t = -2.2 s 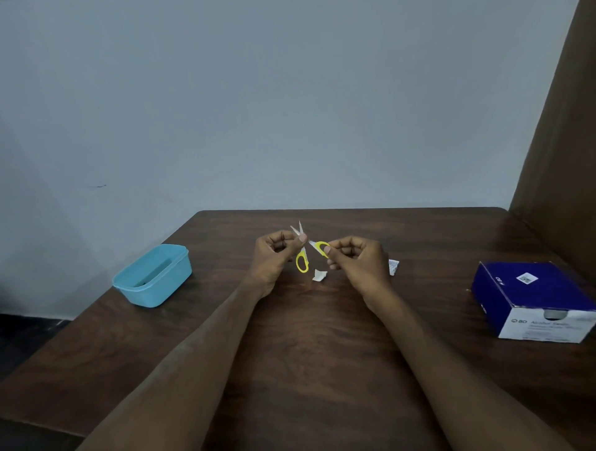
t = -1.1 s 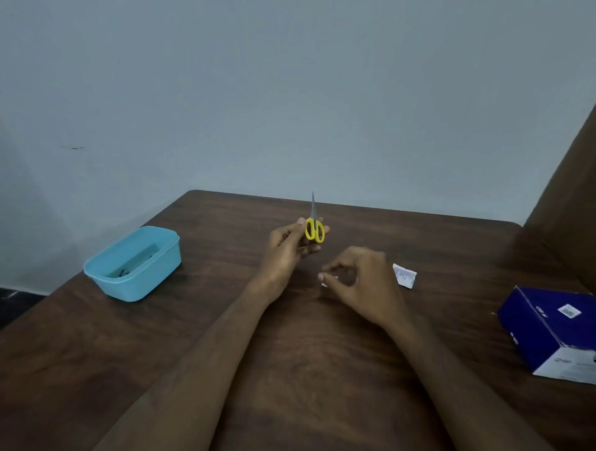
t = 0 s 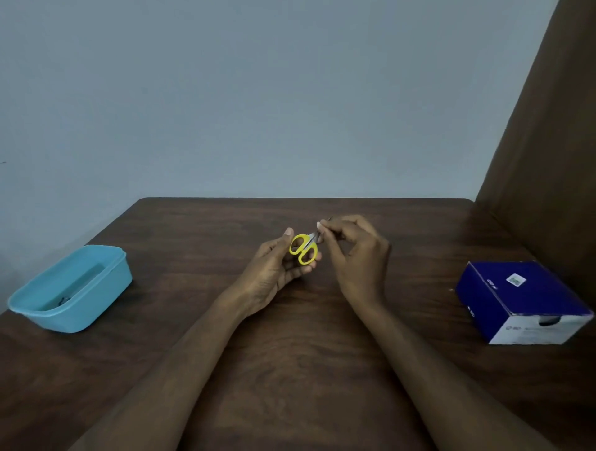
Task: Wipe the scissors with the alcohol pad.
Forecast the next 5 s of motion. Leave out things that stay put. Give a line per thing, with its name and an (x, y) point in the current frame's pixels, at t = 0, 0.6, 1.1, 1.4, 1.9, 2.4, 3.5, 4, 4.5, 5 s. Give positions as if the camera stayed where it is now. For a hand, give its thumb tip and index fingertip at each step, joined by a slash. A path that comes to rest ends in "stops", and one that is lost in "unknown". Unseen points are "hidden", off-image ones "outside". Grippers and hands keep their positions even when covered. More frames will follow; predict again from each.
yellow-handled scissors: (310, 244) (303, 245) (302, 243) (302, 243) (282, 263) (280, 275) (281, 285) (288, 292) (278, 288) (273, 284)
white alcohol pad: (320, 225) (333, 225) (314, 229) (310, 232) (287, 268) (290, 281) (286, 286) (305, 272) (300, 276) (295, 279)
left hand: (292, 229)/(316, 244) (284, 225)/(315, 248) (283, 222)/(308, 247) (286, 227)/(310, 250) (275, 260)/(297, 275) (276, 285)/(290, 273) (288, 296)/(290, 267) (284, 288)/(295, 286) (275, 281)/(281, 287) (270, 281)/(274, 286)
right hand: (326, 227)/(324, 226) (341, 227)/(337, 221) (323, 231)/(321, 229) (316, 243)/(313, 239) (292, 280)/(288, 276) (292, 280)/(291, 278) (290, 296)/(287, 290) (313, 283)/(311, 280) (302, 301)/(304, 305) (289, 325)/(285, 321)

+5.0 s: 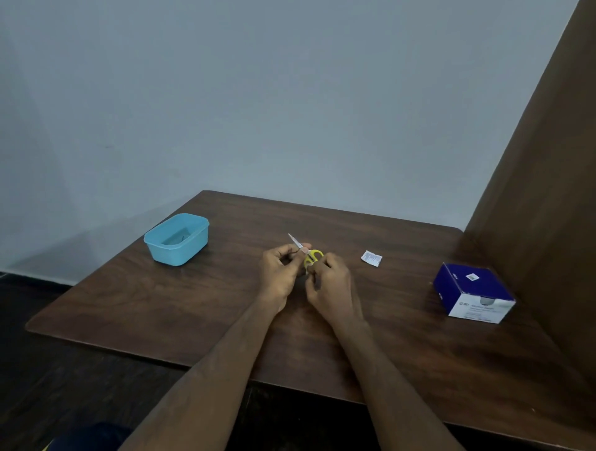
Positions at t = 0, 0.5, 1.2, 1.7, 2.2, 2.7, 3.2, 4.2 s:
yellow-handled scissors: (308, 254) (311, 260) (309, 258) (325, 270) (323, 268) (322, 269) (314, 261) (293, 261)
white alcohol pad: (323, 254) (320, 255) (330, 248) (346, 246) (329, 257) (341, 245) (337, 256) (303, 267)
left hand: (307, 252)/(309, 255) (312, 253)/(315, 257) (307, 253)/(312, 246) (322, 265)/(327, 260) (328, 265)/(322, 262) (326, 268)/(316, 272) (311, 253)/(311, 265) (286, 245)/(296, 246)
right hand: (316, 281)/(314, 277) (327, 265)/(324, 264) (332, 253)/(333, 249) (350, 249)/(347, 248) (328, 261)/(326, 263) (341, 245)/(341, 246) (337, 255)/(336, 258) (302, 270)/(305, 273)

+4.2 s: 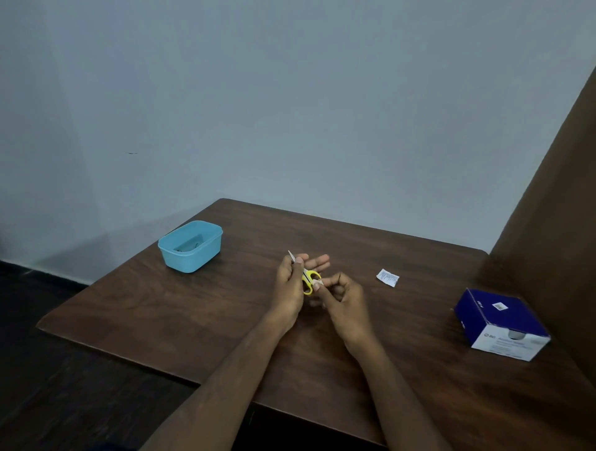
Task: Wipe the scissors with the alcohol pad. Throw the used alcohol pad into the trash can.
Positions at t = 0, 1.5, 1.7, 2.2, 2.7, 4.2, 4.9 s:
yellow-handled scissors: (306, 275) (188, 244) (187, 248) hidden hidden hidden hidden
white alcohol pad: (317, 283) (266, 276) (269, 275) (286, 268) (324, 275) (406, 272) (403, 254)
printed alcohol pad wrapper: (387, 277) (387, 277) (387, 277) (387, 277) (387, 277) (389, 279) (381, 259)
left hand: (300, 259)/(310, 260) (190, 235)/(189, 235) (190, 238)/(188, 238) (226, 236)/(225, 223) (298, 295)/(298, 269) (381, 280)/(395, 263) (385, 260)/(378, 269)
right hand: (315, 286)/(318, 289) (268, 278)/(273, 270) (270, 276)/(274, 268) (288, 271)/(283, 263) (327, 276)/(324, 273) (411, 270)/(411, 267) (401, 263)/(400, 254)

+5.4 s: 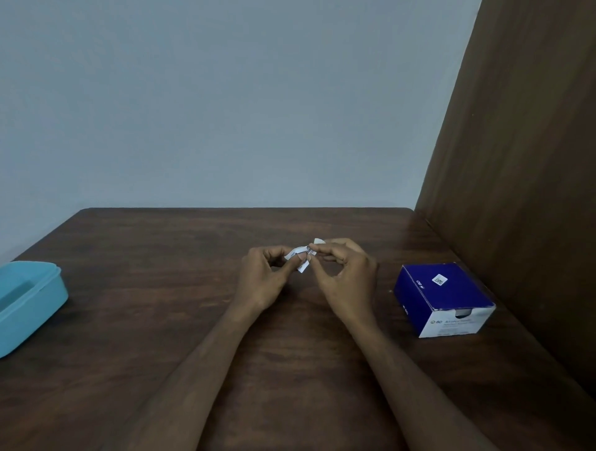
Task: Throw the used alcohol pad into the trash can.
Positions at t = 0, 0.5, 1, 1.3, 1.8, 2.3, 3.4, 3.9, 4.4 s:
white alcohol pad: (319, 243) (316, 249) (320, 253) (321, 255) (332, 249) (321, 253) hidden hidden hidden
left hand: (303, 254)/(304, 264) (312, 264)/(308, 259) (312, 270)/(312, 245) (320, 274)/(316, 246) (307, 268)/(302, 241) (312, 272)/(308, 244) (313, 273)/(308, 247) (312, 271)/(309, 243) (311, 269)/(311, 242)
right hand: (311, 254)/(313, 244) (311, 263)/(312, 261) (311, 256)/(309, 268) (312, 257)/(309, 272) (328, 251)/(331, 244) (321, 252)/(321, 250) (320, 254)/(319, 250) (315, 261)/(320, 254) (321, 248)/(329, 244)

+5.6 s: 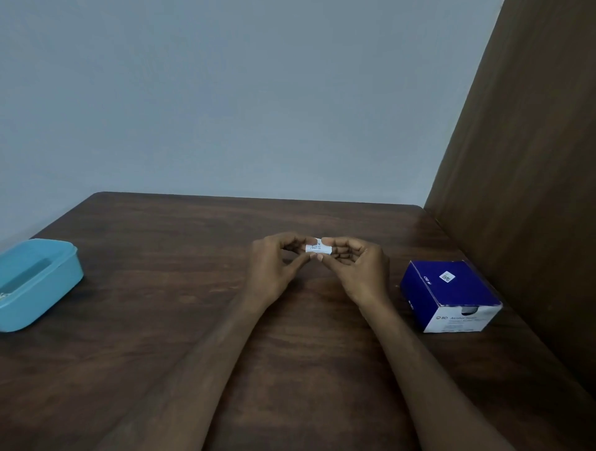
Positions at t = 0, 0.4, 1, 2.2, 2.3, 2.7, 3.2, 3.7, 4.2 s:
printed alcohol pad wrapper: (319, 247) (319, 242) (320, 249) (313, 253) (313, 259) (344, 286) (455, 407) outside outside
left hand: (313, 254)/(313, 242) (312, 247)/(313, 242) (314, 249)/(314, 244) (307, 252)/(305, 243) (305, 258)/(306, 249) (309, 300)/(287, 264) (443, 421)/(412, 351) outside outside
right hand: (315, 256)/(325, 240) (319, 247)/(323, 243) (317, 249)/(322, 243) (314, 254)/(317, 251) (314, 258)/(317, 256) (351, 287)/(340, 278) (458, 422)/(452, 406) outside outside

